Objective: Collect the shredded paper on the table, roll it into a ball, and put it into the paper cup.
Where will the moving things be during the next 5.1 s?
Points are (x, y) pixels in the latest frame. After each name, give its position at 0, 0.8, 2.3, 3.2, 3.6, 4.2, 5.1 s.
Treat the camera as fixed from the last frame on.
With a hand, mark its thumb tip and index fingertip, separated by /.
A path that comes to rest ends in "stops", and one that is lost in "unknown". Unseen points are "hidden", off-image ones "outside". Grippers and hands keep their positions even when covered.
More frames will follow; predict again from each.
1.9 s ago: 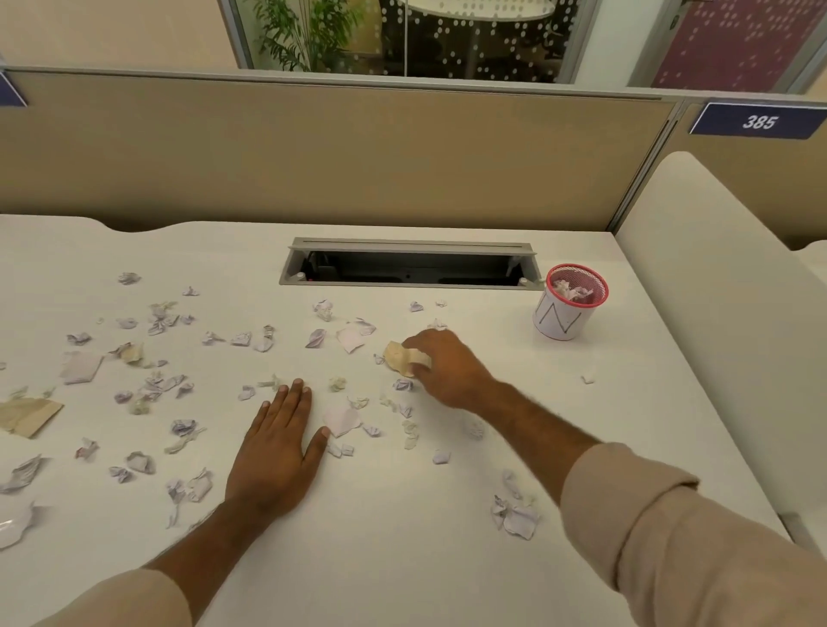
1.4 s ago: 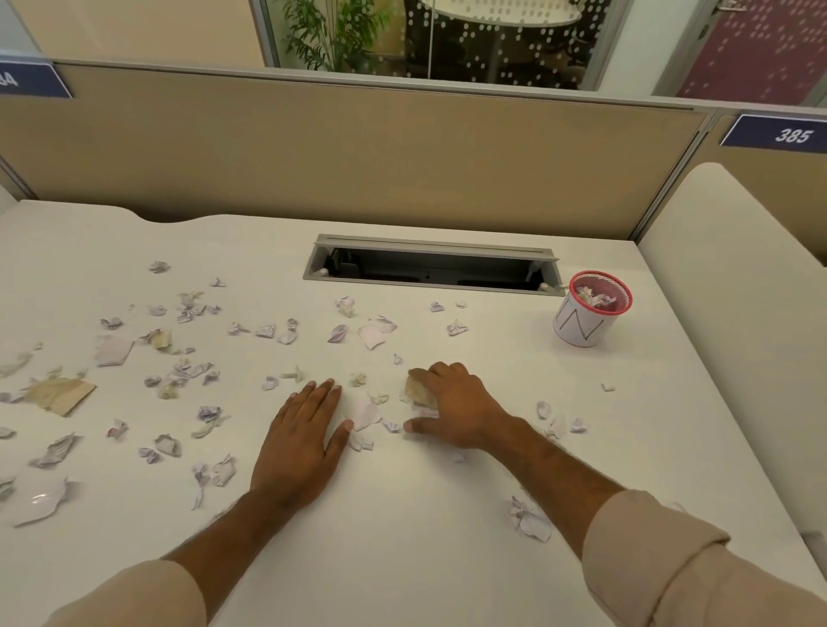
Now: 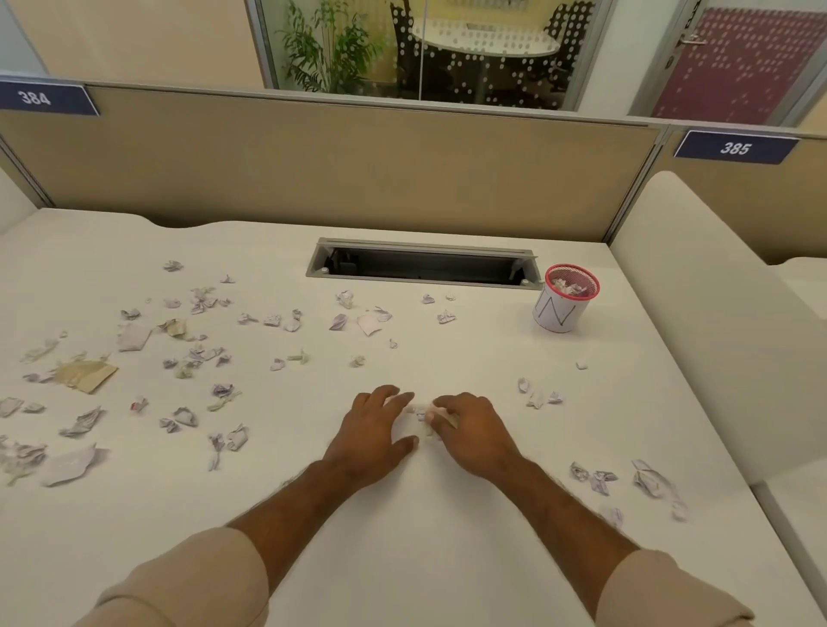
brown paper scrap: (439, 415) (425, 433) (453, 399) (452, 355) (455, 357) (491, 334) (570, 277)
white paper scrap wad: (419, 412) (367, 428) (548, 386) (570, 270) (569, 270) (568, 270) hidden
left hand: (416, 433)/(410, 389) (364, 431)/(379, 424) (435, 396)/(436, 408) (435, 352)/(444, 364) (441, 350)/(449, 364) (430, 338)/(437, 356) (393, 387)/(379, 378)
right hand: (431, 411)/(434, 401) (435, 437)/(428, 425) (552, 358)/(529, 367) (591, 231)/(582, 260) (559, 263)/(551, 277) (484, 356)/(486, 353) (577, 275)/(591, 264)

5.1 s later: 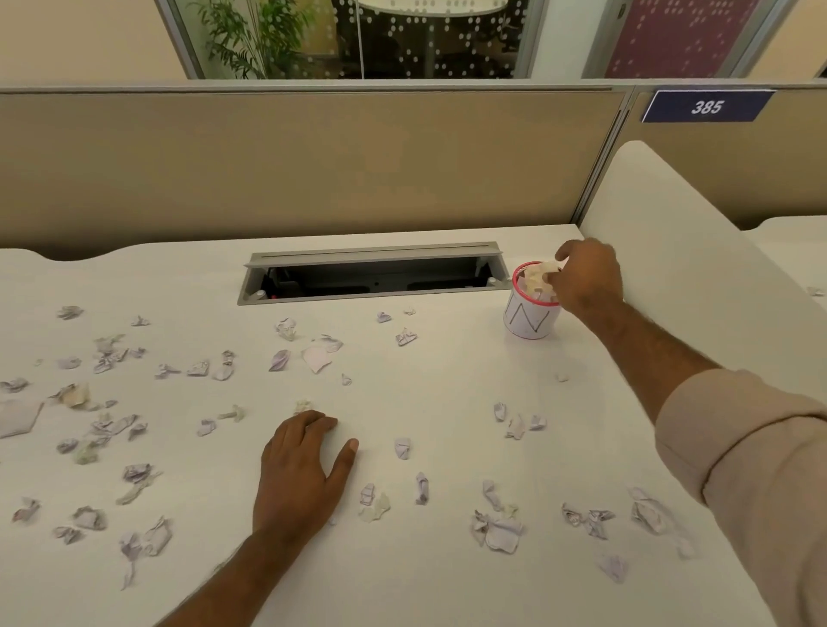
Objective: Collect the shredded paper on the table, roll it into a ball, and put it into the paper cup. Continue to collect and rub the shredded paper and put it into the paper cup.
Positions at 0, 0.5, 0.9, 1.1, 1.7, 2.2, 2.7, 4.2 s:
bunch of crumpled paper shreds: (498, 530) (498, 530) (498, 530) (498, 530) (498, 530) (498, 530) (498, 530) (537, 516)
left hand: (347, 441)/(332, 427) (347, 442)/(332, 427) (348, 443)/(332, 427) (332, 438)/(332, 427) (335, 453)/(327, 417) (408, 534)/(395, 462) (427, 524)/(423, 467) (420, 507)/(418, 513)
right hand: (549, 276)/(563, 260) (530, 289)/(532, 283) (533, 296)/(531, 295) (537, 280)/(534, 276) (523, 421)/(519, 419) (449, 532)/(461, 479) (571, 523)/(607, 488) (559, 526)/(531, 498)

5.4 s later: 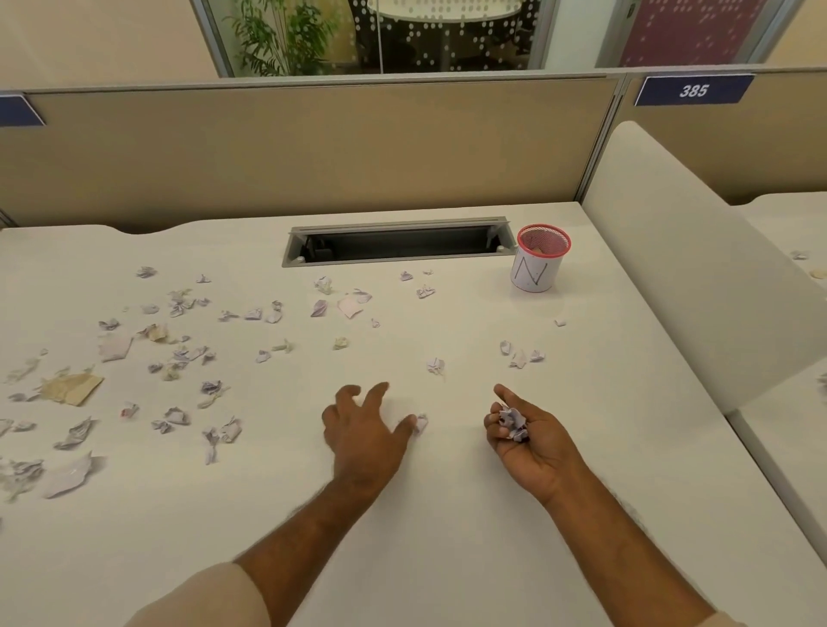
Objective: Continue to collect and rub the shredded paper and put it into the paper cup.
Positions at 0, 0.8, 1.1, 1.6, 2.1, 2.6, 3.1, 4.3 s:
bunch of crumpled paper shreds: (513, 423) (511, 423) (504, 406) (563, 339) (563, 213) (537, 246) (537, 246) hidden
left hand: (413, 414)/(385, 386) (460, 406)/(466, 400) (514, 404)/(528, 390) (374, 377)/(363, 361) (382, 378)/(362, 339) (382, 377)/(362, 340) (382, 378)/(362, 339) (416, 420)/(440, 409)
right hand: (497, 397)/(488, 391) (512, 389)/(493, 393) (499, 384)/(485, 378) (557, 316)/(552, 317) (566, 201)/(563, 199) (555, 201)/(551, 198) (539, 307)/(546, 307) (534, 424)/(522, 418)

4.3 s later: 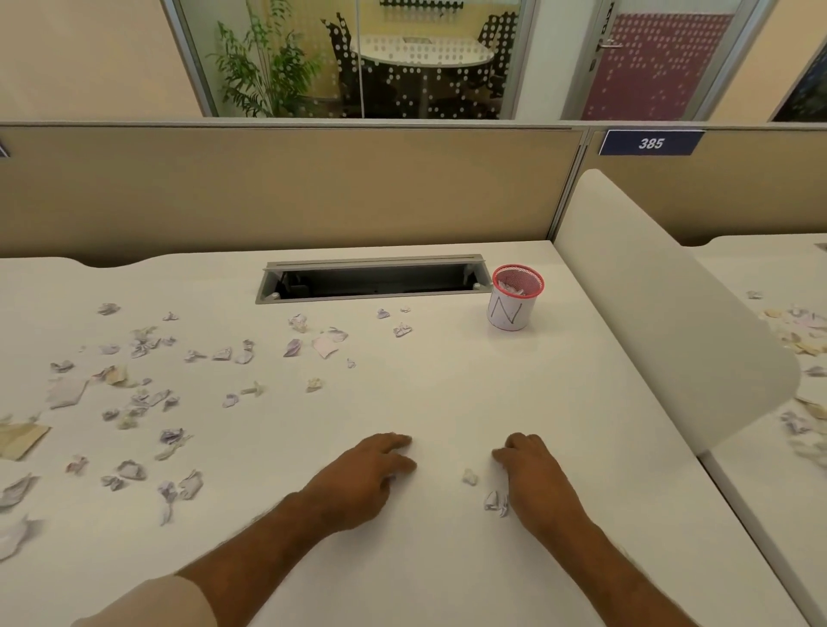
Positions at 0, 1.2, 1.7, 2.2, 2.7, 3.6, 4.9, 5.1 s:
bunch of crumpled paper shreds: hidden (493, 450) (504, 450) (487, 454) (486, 449) (524, 350) (511, 286) (511, 286)
left hand: (391, 469)/(417, 456) (496, 498)/(524, 471) (391, 458)/(388, 453) (375, 463)/(393, 467) (427, 403)/(448, 396) (383, 427)/(355, 384) stops
right hand: (513, 471)/(500, 463) (487, 436)/(484, 450) (495, 424)/(494, 428) (479, 427)/(471, 425) (479, 421)/(472, 422) (525, 332)/(515, 333) (534, 296)/(528, 299) (492, 406)/(487, 390)

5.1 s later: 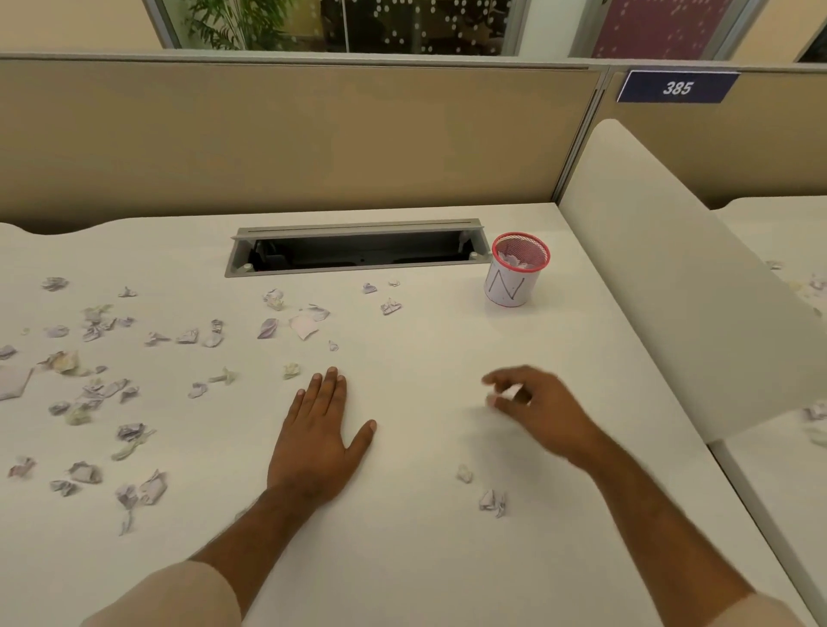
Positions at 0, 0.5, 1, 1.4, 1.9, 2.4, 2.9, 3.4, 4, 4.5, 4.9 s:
small clump of paper scraps: (492, 502) (510, 372) (525, 265) (514, 257) hidden hidden hidden hidden hidden hidden hidden
bunch of white and lilac paper shreds: (149, 489) (149, 489) (149, 489) (149, 489) (149, 489) (149, 489) hidden hidden (71, 480) (94, 486) (130, 480)
left hand: (368, 420)/(338, 372) (367, 419)/(337, 372) (368, 419)/(337, 371) (368, 419)/(337, 371) (368, 419)/(336, 372) (305, 482)/(297, 430) (142, 512)/(173, 469) (86, 506)/(101, 500) (61, 483)/(69, 477) (79, 487)/(84, 485) (109, 483)/(104, 466)
right hand: (489, 398)/(484, 380) (470, 476)/(460, 480) (529, 273)/(521, 266) (536, 234)/(528, 222) (472, 330)/(469, 334) (385, 457)/(382, 435) (264, 482)/(263, 459) (167, 479)/(172, 456) (131, 458)/(117, 436) (161, 467)/(148, 465) (124, 461)/(97, 458)

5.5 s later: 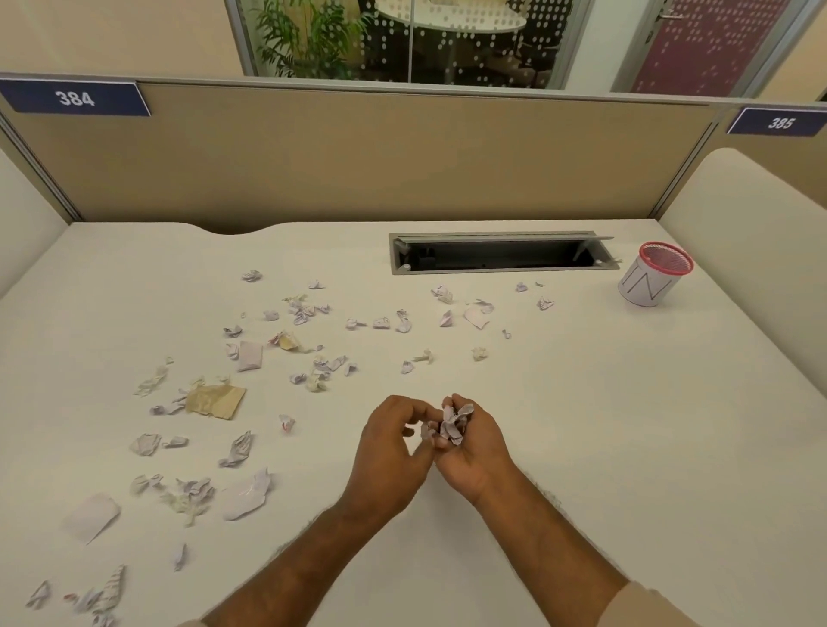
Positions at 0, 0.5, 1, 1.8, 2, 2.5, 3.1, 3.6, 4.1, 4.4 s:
bunch of white and lilac paper shreds: (451, 423) (474, 425) (488, 441) (506, 440) (520, 444) (529, 432) (539, 430) (588, 387) (681, 251) (695, 232)
left hand: (435, 435)/(441, 416) (472, 430)/(488, 416) (460, 437)/(464, 423) (462, 443)/(464, 433) (524, 437)/(535, 425) (456, 448)/(460, 437) (553, 436)/(549, 425) (472, 407)/(452, 387) (480, 407)/(448, 367) (480, 406)/(447, 368)
right hand: (446, 399)/(443, 403) (453, 412)/(437, 407) (488, 404)/(483, 420) (501, 413)/(492, 423) (503, 411)/(488, 420) (527, 404)/(517, 411) (535, 401)/(523, 410) (585, 363)/(579, 367) (681, 231)/(677, 237) (691, 220)/(690, 220)

